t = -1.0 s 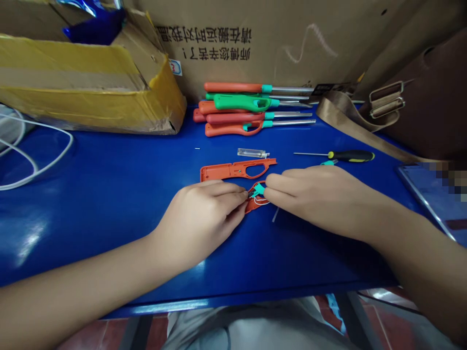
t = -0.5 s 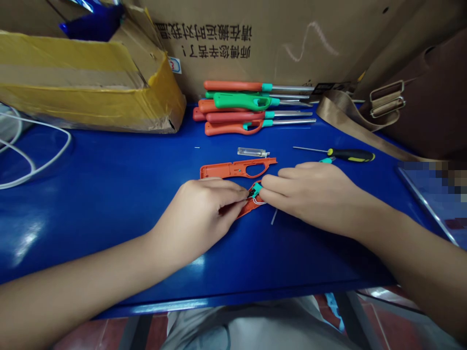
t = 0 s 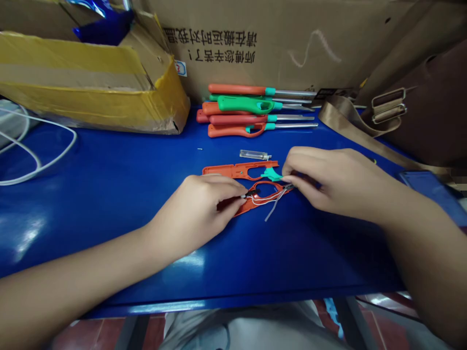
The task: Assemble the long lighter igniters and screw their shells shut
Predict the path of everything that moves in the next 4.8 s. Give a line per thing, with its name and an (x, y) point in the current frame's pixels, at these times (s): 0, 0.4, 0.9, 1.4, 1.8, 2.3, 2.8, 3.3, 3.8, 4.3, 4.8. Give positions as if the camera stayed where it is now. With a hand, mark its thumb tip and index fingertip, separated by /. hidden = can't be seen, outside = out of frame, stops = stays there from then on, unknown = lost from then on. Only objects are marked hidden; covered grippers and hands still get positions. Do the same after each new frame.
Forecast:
black piezo igniter with wires: (250, 194) (252, 202) (251, 197) (253, 197) (252, 198) (255, 200) (254, 189) (258, 184) (255, 186) (257, 187) (260, 185)
orange lighter shell half with metal nozzle: (255, 199) (255, 212) (251, 204) stops
left hand: (243, 200)/(250, 200) (247, 207)/(260, 202) (249, 203)/(259, 195) (249, 198)/(255, 199) (246, 200)/(255, 201) (249, 203)/(256, 203) (247, 194)/(250, 187) (255, 187)/(253, 181) (252, 194)/(257, 185) (249, 192)/(255, 186) (249, 193)/(259, 191)
right hand: (289, 176)/(292, 182) (264, 202)/(264, 193) (260, 193)/(259, 203) (264, 196)/(257, 204) (263, 198)/(258, 203) (265, 201)/(260, 209) (253, 207)/(262, 206) (253, 196)/(256, 208) (251, 202)/(256, 204) (253, 204)/(253, 205) (254, 193)/(258, 203)

